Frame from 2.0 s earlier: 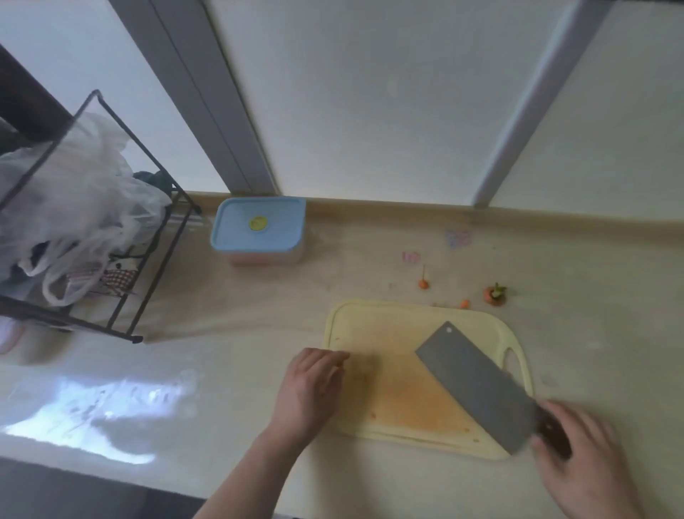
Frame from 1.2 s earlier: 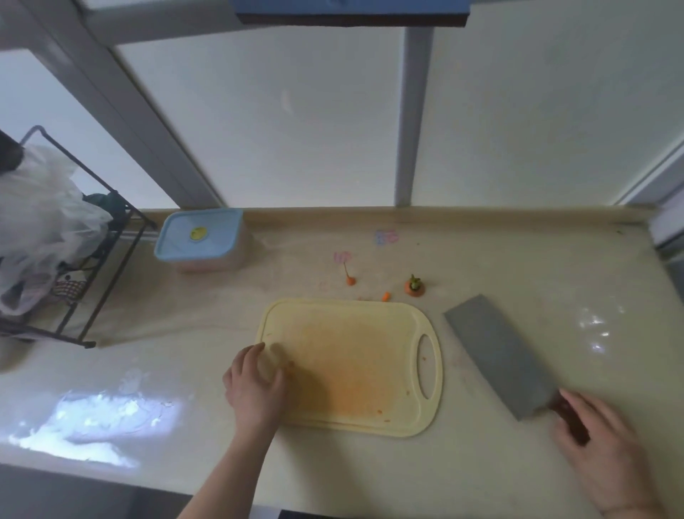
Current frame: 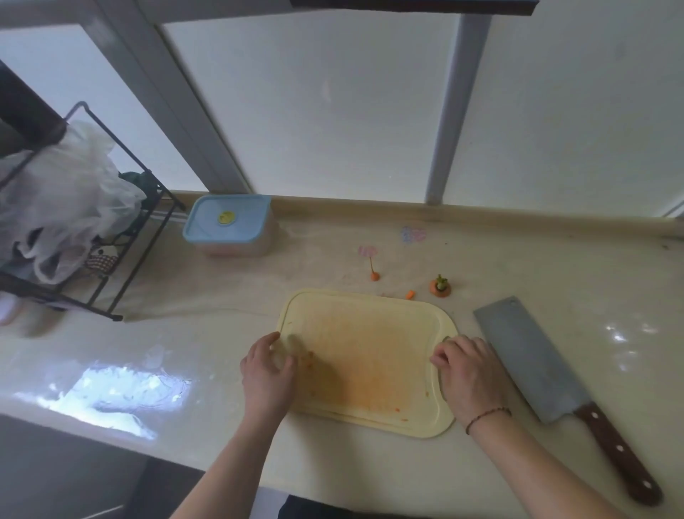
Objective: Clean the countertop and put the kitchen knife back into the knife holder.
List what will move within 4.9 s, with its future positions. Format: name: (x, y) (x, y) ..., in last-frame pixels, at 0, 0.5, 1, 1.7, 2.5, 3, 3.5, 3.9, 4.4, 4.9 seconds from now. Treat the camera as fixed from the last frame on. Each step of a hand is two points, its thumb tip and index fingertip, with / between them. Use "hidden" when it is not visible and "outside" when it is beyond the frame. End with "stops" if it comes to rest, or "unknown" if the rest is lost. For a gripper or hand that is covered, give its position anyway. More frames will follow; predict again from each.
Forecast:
yellow plastic cutting board: (366, 362) (367, 362) (370, 366) (290, 393) outside outside outside outside outside outside
left hand: (290, 357)/(277, 335) (279, 354)/(272, 338) (270, 355)/(270, 340) (171, 423)/(163, 414) outside outside outside outside outside outside
right hand: (435, 367)/(439, 367) (455, 381)/(459, 365) (454, 352)/(458, 360) (370, 336)/(352, 348) outside outside outside outside outside outside

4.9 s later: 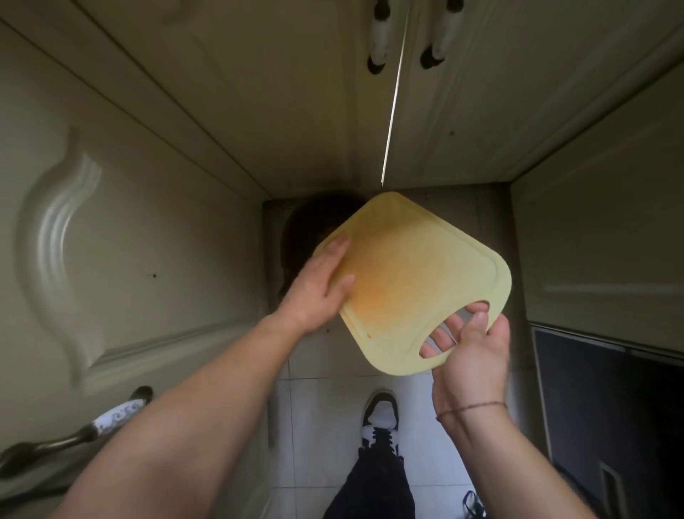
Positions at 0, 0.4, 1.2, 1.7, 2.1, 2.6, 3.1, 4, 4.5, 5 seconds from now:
yellow plastic cutting board: (410, 282) (414, 283) (428, 316) hidden hidden hidden hidden hidden hidden hidden
round trash bin with black liner: (318, 227) (318, 227) (318, 227) (318, 227) (318, 227) (318, 227) (318, 227) (318, 227) (318, 227) (343, 242)
left hand: (357, 272)/(347, 234) (336, 275)/(317, 243) (309, 221)/(325, 235) unknown
right hand: (480, 310)/(459, 301) (481, 315)/(462, 306) (592, 352)/(551, 352) unknown

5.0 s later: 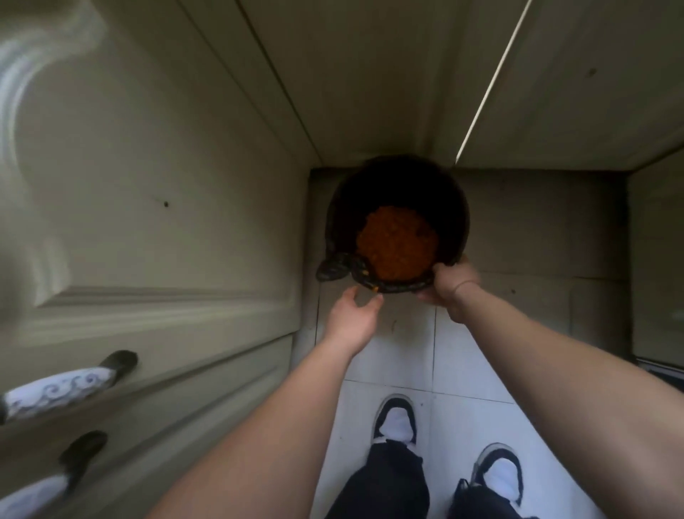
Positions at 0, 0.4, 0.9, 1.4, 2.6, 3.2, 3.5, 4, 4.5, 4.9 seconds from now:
round trash bin with black liner: (398, 225) (439, 266) hidden hidden hidden hidden hidden hidden hidden hidden
left hand: (379, 292)/(354, 283) (355, 286)/(317, 292) unknown
right hand: (432, 263)/(436, 255) (496, 325)/(486, 310) unknown

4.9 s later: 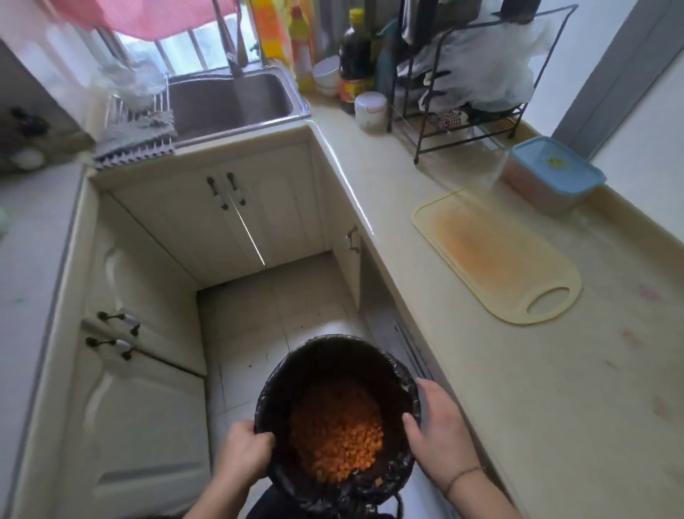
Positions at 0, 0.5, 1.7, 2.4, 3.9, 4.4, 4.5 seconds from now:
yellow plastic cutting board: (495, 256) (495, 256) hidden hidden (490, 249) (522, 270) (543, 286)
round trash bin with black liner: (337, 423) (237, 320) (240, 295) (214, 248) hidden hidden hidden
left hand: (266, 452)/(268, 448) (184, 351)/(184, 351) (237, 317)/(216, 312) (234, 244)/(221, 245) (453, 228)/(440, 204) (482, 240)/(467, 207) (503, 256)/(490, 220)
right hand: (405, 411)/(414, 378) (293, 306)/(284, 299) (265, 295)/(262, 289) (246, 234)/(257, 228) (557, 299)/(557, 307) (580, 332)/(567, 343) (602, 353)/(596, 363)

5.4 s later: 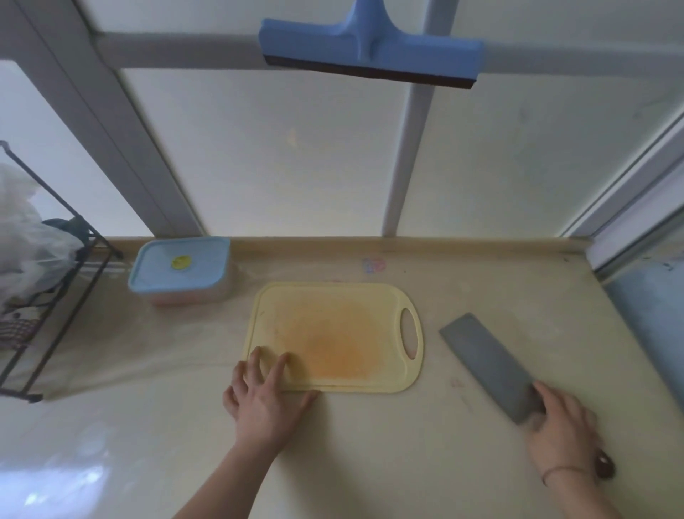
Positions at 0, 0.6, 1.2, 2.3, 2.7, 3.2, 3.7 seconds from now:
cleaver with brown wooden handle: (508, 385) (472, 341) (291, 328) hidden hidden outside outside
yellow plastic cutting board: (333, 337) (359, 339) (359, 339) hidden hidden hidden hidden
left hand: (317, 391)/(288, 354) (346, 374)/(303, 338) (261, 298)/(267, 277) unknown
right hand: (541, 438)/(538, 399) (523, 391)/(508, 353) (339, 311)/(311, 300) unknown

